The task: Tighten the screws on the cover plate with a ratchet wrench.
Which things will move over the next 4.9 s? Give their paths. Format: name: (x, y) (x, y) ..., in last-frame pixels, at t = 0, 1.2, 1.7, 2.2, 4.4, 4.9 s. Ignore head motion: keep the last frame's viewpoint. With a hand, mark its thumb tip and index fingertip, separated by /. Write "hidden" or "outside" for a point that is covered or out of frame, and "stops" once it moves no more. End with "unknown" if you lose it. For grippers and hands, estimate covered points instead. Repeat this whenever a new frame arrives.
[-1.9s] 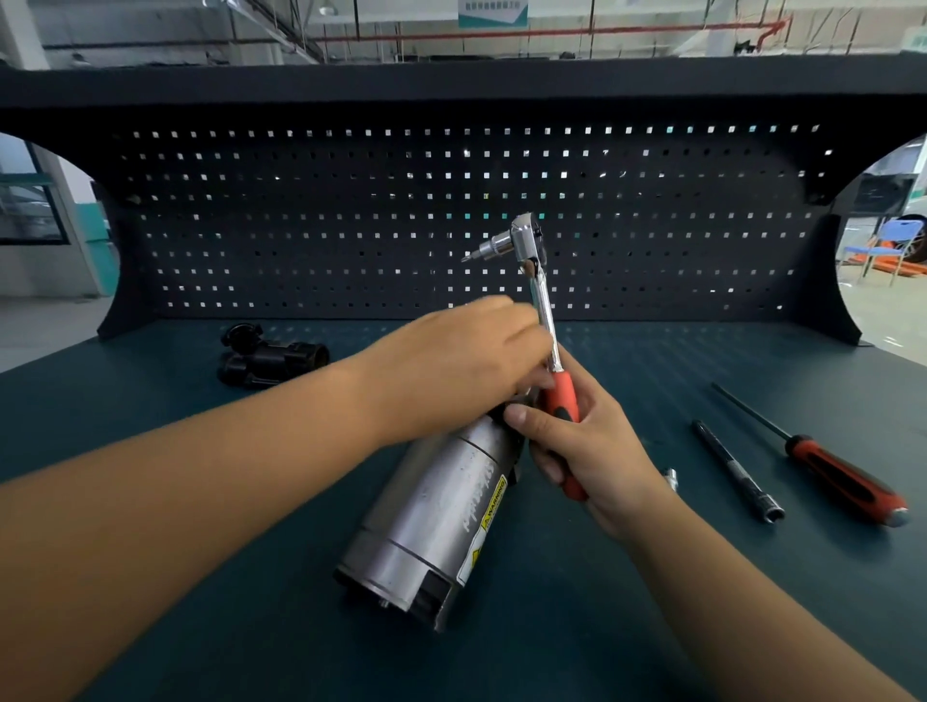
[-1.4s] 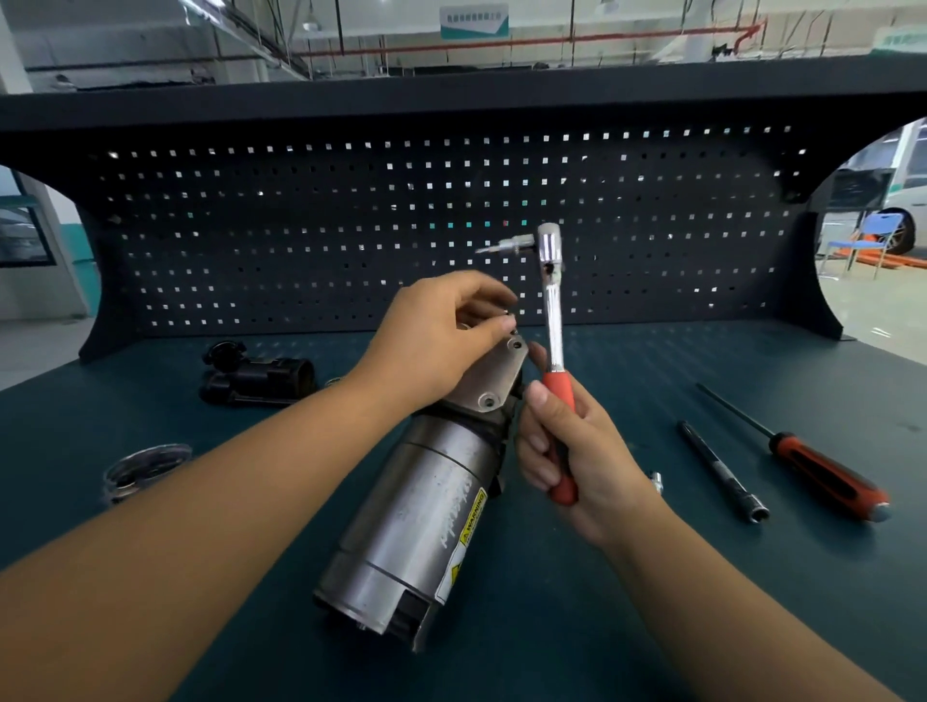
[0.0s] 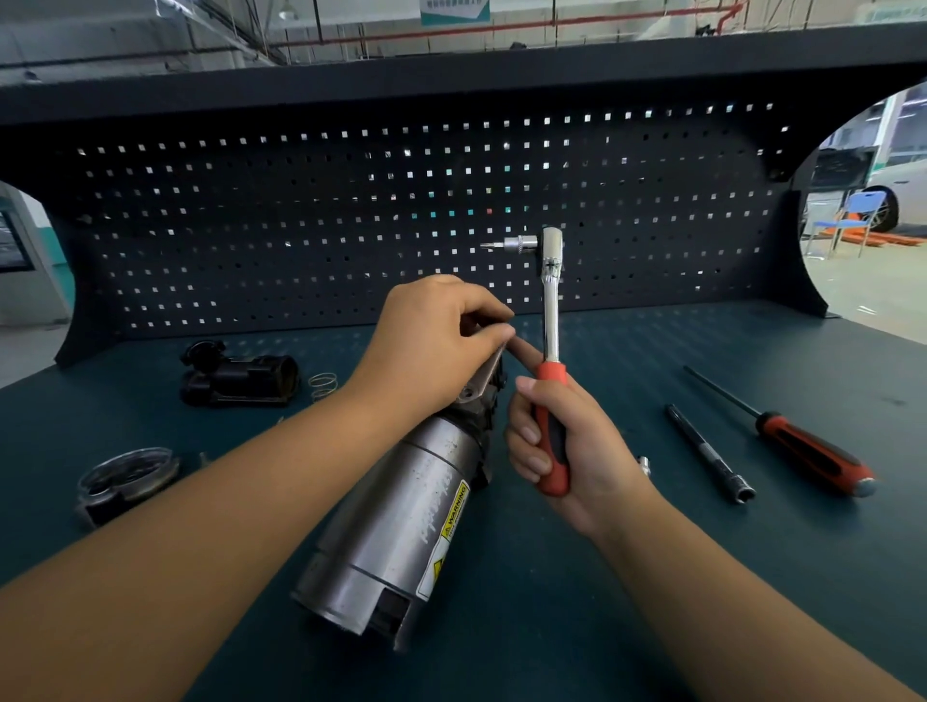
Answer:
ratchet wrench with red handle: (552, 360) (542, 331) (325, 426) (327, 485) hidden hidden
left hand: (509, 320)/(511, 305) (530, 287)/(511, 279) (344, 326)/(303, 355) (347, 382)/(307, 415) unknown
right hand: (507, 382)/(490, 335) (512, 356)/(523, 341) (476, 302)/(527, 314) (491, 307)/(492, 302) unknown

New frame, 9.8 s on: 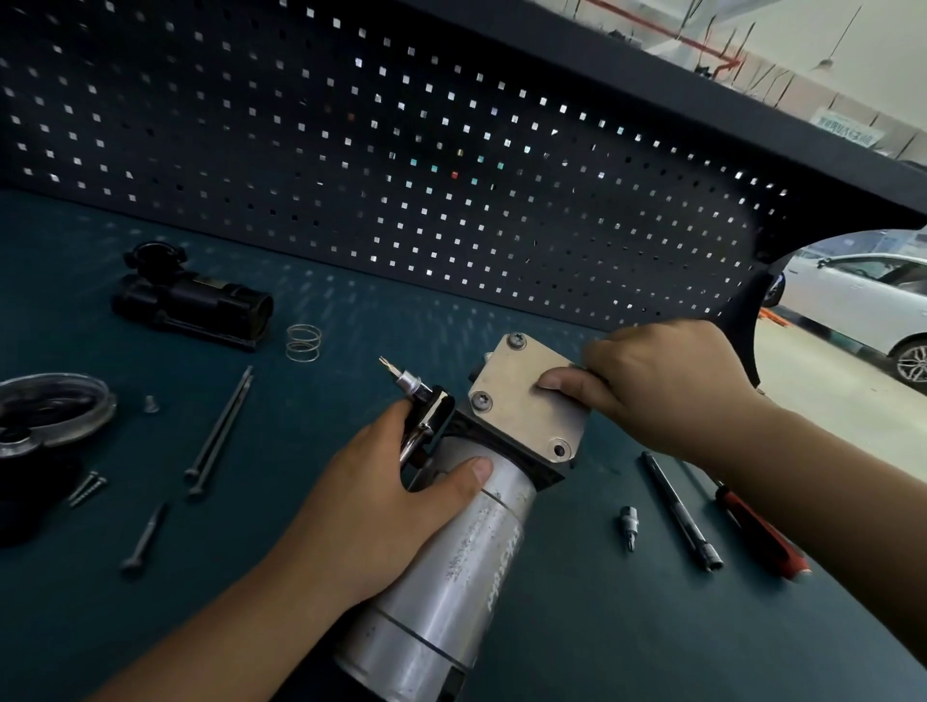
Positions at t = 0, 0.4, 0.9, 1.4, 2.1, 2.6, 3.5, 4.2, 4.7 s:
ratchet wrench with red handle: (387, 485) (386, 486) (383, 480) (575, 349) (864, 412) (807, 432) (624, 525) (835, 390) (776, 512)
left hand: (489, 475)/(468, 419) (489, 477)/(465, 420) (484, 464)/(457, 413) (546, 159)/(588, 165) (615, 314)/(647, 315) (621, 357)/(646, 332) (639, 367)/(644, 359) (639, 364)/(663, 361) (635, 364)/(668, 369)
right hand: (552, 391)/(609, 385) (576, 374)/(598, 374) (550, 380)/(606, 385) (573, 481)/(554, 426) (921, 485)/(864, 454) (805, 478)/(828, 483) (508, 577)/(528, 583) (904, 430)/(850, 432) (813, 603)/(786, 598)

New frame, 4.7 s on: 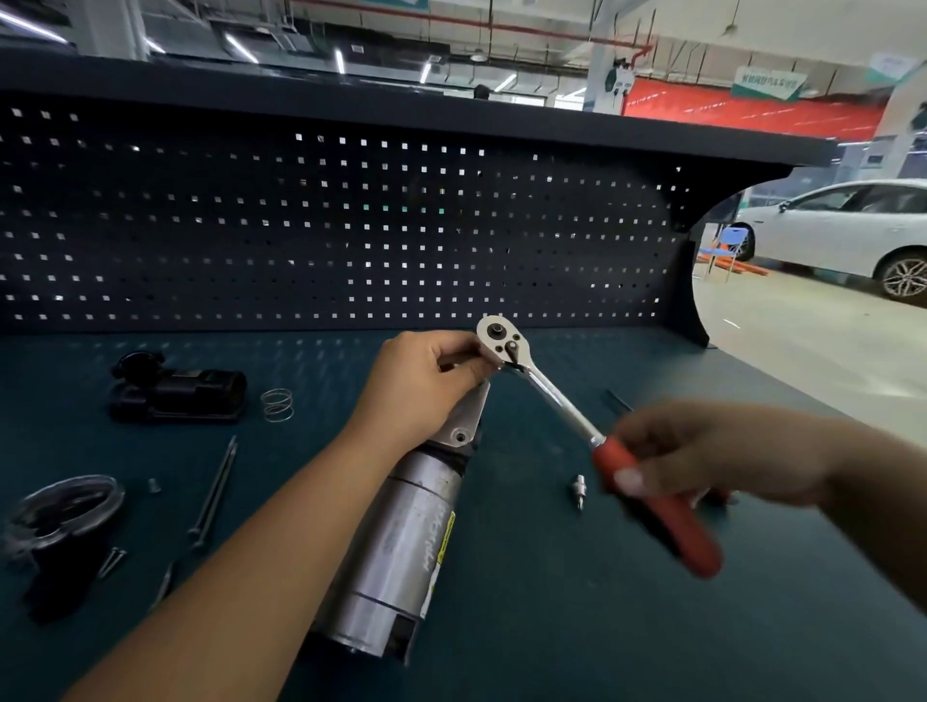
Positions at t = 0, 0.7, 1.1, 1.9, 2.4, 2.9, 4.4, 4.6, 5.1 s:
ratchet wrench with red handle: (594, 439) (562, 470) (613, 337) (468, 468) (624, 360) (453, 478) (461, 471) (447, 470) (612, 346)
left hand: (501, 357)/(514, 355) (492, 363)/(504, 353) (504, 358)/(507, 349) (502, 358)/(491, 374) (505, 355)/(500, 357) (521, 342)/(487, 380) (521, 326)/(473, 381) (502, 325)/(471, 383) (493, 339)/(469, 377)
right hand: (617, 494)/(616, 498) (571, 539)/(567, 535) (643, 328)/(627, 342) (420, 517)/(423, 528) (697, 382)/(669, 374) (389, 525)/(394, 511) (390, 562)/(398, 583) (388, 571)/(383, 573) (705, 332)/(717, 372)

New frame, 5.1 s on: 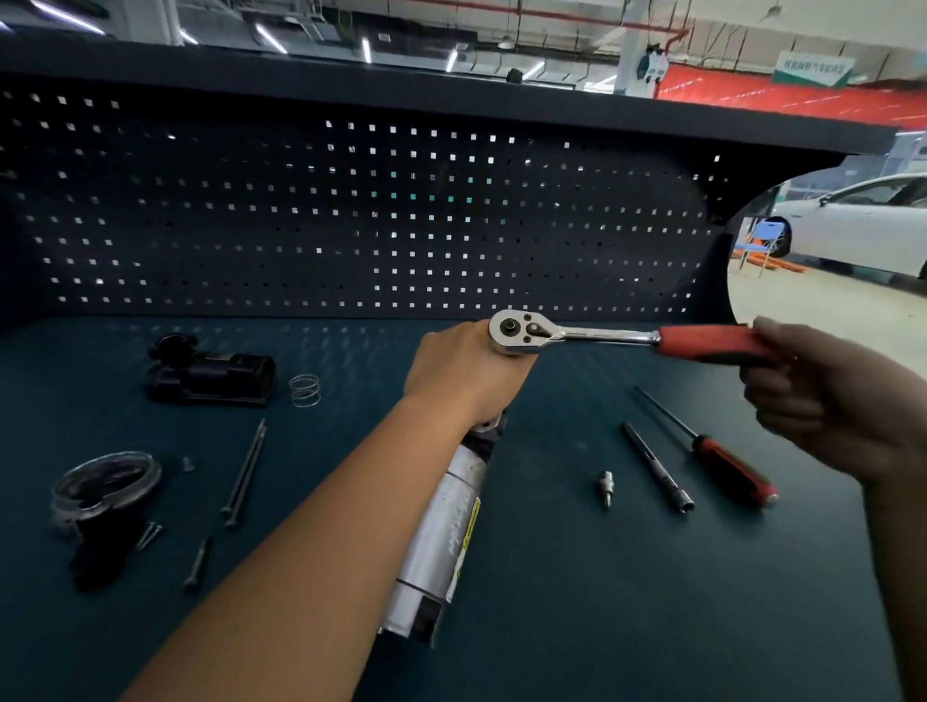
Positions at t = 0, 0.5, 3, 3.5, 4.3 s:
ratchet wrench with red handle: (652, 339) (528, 464) (514, 460) (651, 366) (586, 449)
left hand: (525, 330)/(500, 367) (547, 311)/(499, 375) (553, 311)/(503, 376) (510, 325)/(501, 361) (512, 330)/(499, 365)
right hand: (755, 327)/(767, 369) (519, 635)/(477, 605) (486, 567)/(467, 601) (737, 368)/(721, 410) (581, 516)/(582, 536)

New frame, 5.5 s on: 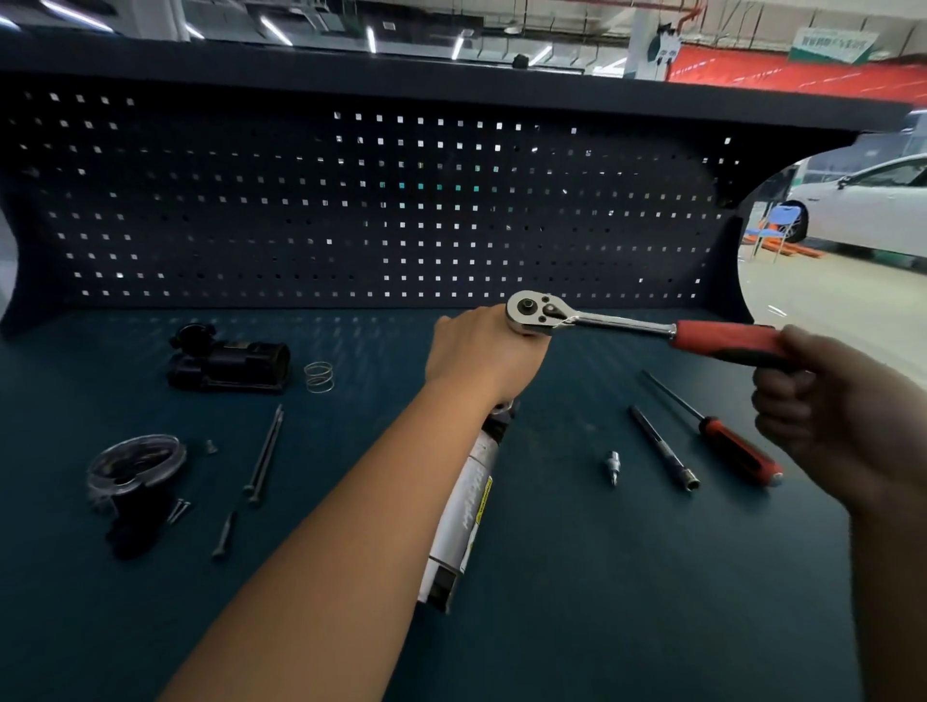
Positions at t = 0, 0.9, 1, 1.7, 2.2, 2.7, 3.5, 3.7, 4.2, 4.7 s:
ratchet wrench with red handle: (669, 330) (671, 333) (663, 339) (525, 422) (650, 292) (662, 339) (651, 308) (562, 235) (611, 418) (662, 356)
left hand: (524, 311)/(513, 344) (532, 308)/(516, 348) (530, 312)/(511, 351) (519, 334)/(526, 320) (523, 338)/(533, 319) (520, 332)/(536, 304) (540, 340)/(543, 330) (535, 340)/(544, 331) (538, 339)/(544, 317) (536, 343)/(548, 320)
right hand: (781, 324)/(806, 368) (762, 320)/(776, 363) (757, 340)/(764, 375) (508, 508)/(471, 522) (688, 315)/(670, 305) (685, 375)/(688, 359) (681, 332)/(656, 325) (586, 212)/(544, 213) (602, 490)/(658, 469) (679, 408)/(691, 395)

